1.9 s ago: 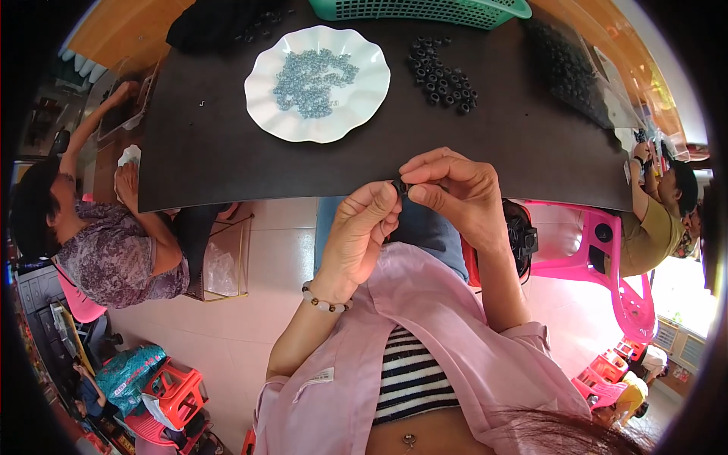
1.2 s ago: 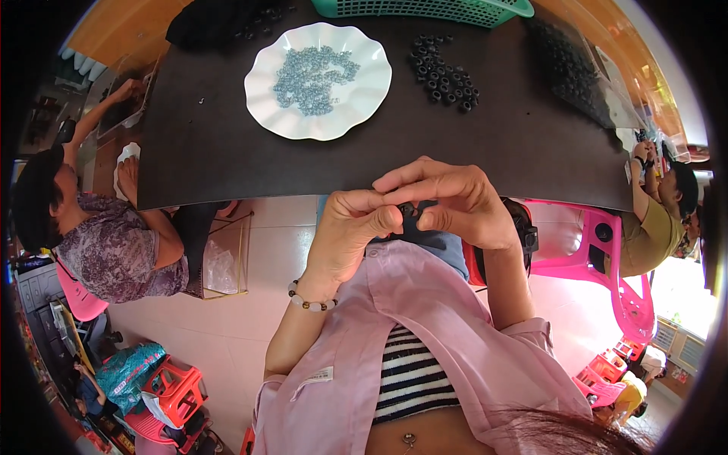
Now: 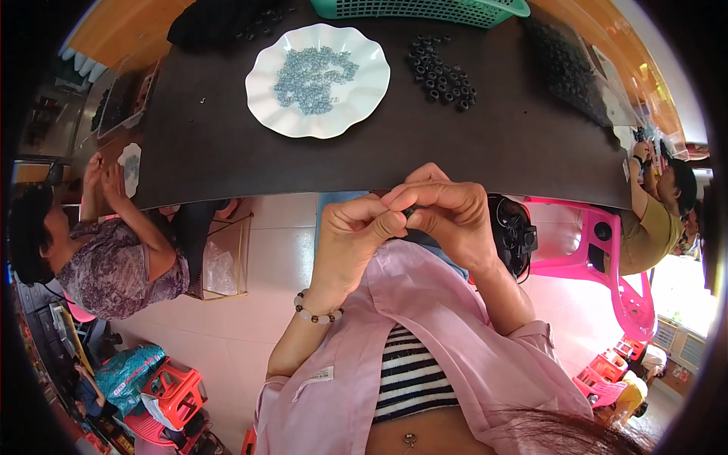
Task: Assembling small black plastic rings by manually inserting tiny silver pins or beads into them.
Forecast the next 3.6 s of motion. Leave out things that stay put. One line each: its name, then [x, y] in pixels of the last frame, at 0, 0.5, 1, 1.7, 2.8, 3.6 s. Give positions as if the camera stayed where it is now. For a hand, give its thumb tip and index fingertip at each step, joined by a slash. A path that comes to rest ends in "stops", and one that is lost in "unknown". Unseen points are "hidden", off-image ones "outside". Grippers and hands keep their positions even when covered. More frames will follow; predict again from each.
small black plastic ring: [407, 212] [402, 199] [425, 183] hidden hidden hidden
left hand: [398, 216]/[404, 218] [392, 202]/[405, 203] [412, 180]/[423, 195] [393, 144]/[389, 145] [404, 148]/[399, 151] [402, 142]/[396, 143]
right hand: [403, 222]/[393, 205] [411, 224]/[396, 170] [423, 199]/[408, 169] [599, 39]/[593, 33] [443, 59]/[433, 53] [419, 62]/[412, 50]

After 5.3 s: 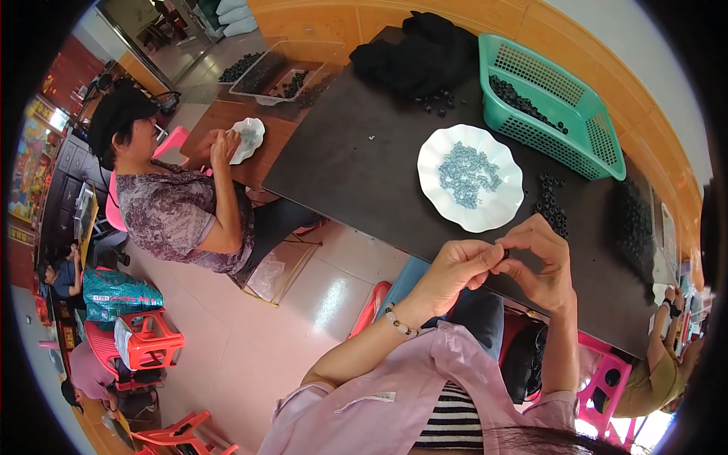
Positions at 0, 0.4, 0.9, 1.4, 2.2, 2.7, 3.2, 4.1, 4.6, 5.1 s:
small black plastic ring: [504, 254] [494, 252] [489, 257] [490, 259] [471, 257] [462, 250] [471, 264] [466, 256] [469, 264] [471, 263]
tiny silver bead: hidden hidden hidden hidden hidden [485, 209] [479, 268] [466, 255] [470, 263] [471, 262]
left hand: [496, 249]/[503, 261] [483, 250]/[500, 257] [480, 250]/[501, 253] [474, 251]/[485, 268] [464, 256]/[474, 260] [455, 251]/[468, 252] [468, 268]/[473, 258] [454, 251]/[471, 256] [456, 259]/[472, 265] [461, 259]/[474, 264]
right hand: [498, 266]/[504, 242] [493, 269]/[498, 238] [493, 271]/[494, 250] [491, 272]/[494, 252] [488, 197]/[486, 188] [499, 213]/[499, 207] [493, 271]/[497, 266] [575, 239]/[574, 233] [556, 233]/[557, 224] [575, 199]/[573, 193]

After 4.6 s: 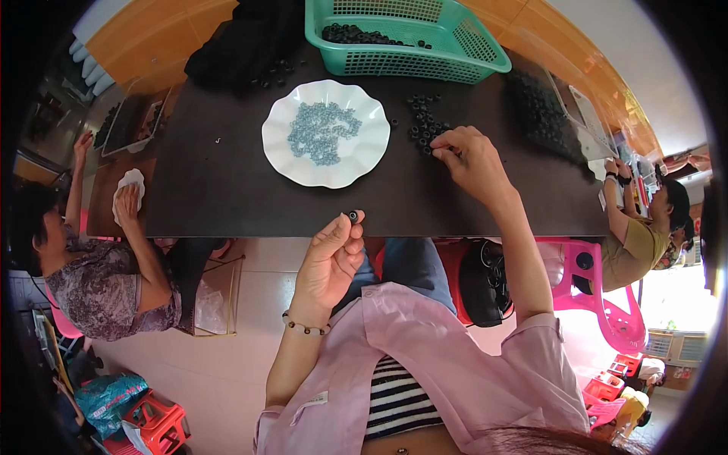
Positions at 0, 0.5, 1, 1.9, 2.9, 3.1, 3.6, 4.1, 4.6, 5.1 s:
small black plastic ring: [353, 216] [353, 215] [351, 214] [354, 213] [362, 214] [374, 219] [382, 222] [379, 222] [378, 224] [387, 237]
tiny silver bead: [353, 215] [353, 214] [351, 214] hidden hidden [375, 219] [383, 223] hidden hidden hidden
small black plastic ring: hidden hidden hidden hidden [405, 202] [409, 203] [398, 213] [392, 224] [388, 228] [396, 236]
left hand: [337, 217]/[357, 216] [340, 214]/[358, 215] [339, 215]/[357, 215] [344, 216]/[357, 212] [349, 219]/[362, 212] [363, 219]/[378, 217] [372, 223]/[388, 222] [369, 225]/[383, 220] [372, 226]/[380, 228] [384, 243]/[388, 238]
right hand: [442, 152]/[439, 143] [453, 114]/[449, 109] [433, 106]/[426, 100] [446, 145]/[434, 136] [413, 204]/[400, 193] [416, 204]/[406, 195] [405, 215]/[399, 206] [399, 224]/[393, 214] [394, 229]/[388, 219] [402, 238]/[387, 220]

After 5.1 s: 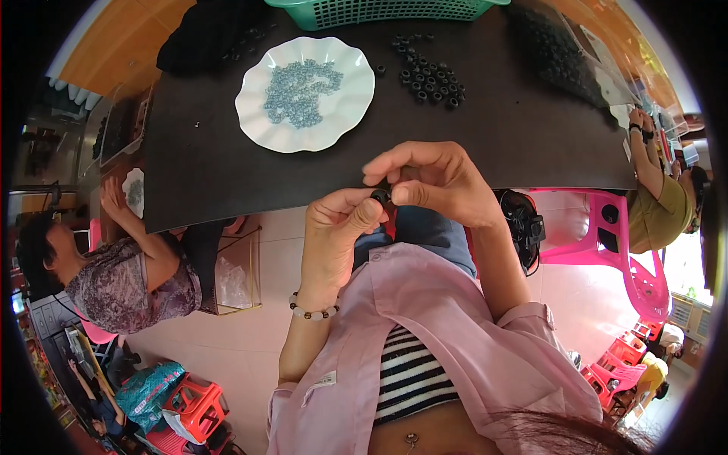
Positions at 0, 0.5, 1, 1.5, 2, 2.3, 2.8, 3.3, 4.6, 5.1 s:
small black plastic ring: [379, 197] [377, 227] [374, 235] [373, 237] [368, 227] [364, 216] [364, 204] [355, 195] hidden hidden
small black plastic ring: [388, 196] [388, 228] [385, 237] [380, 230] [376, 223] [373, 219] [369, 208] [364, 198] hidden hidden
left hand: [374, 204]/[383, 198] [361, 234]/[377, 226] [365, 244]/[373, 220] [366, 242]/[375, 233] [359, 234]/[369, 222] [352, 226]/[366, 212] [357, 211]/[365, 202] [340, 202]/[359, 202] [356, 167]/[372, 177] [358, 169]/[374, 178]
right hand: [394, 198]/[376, 178] [401, 239]/[360, 222] [391, 238]/[359, 228] [391, 243]/[356, 236] [386, 234]/[349, 221] [385, 224]/[345, 208] [372, 203]/[349, 200] [369, 199]/[339, 188] [503, 32]/[501, 26] [440, 71]/[431, 63]

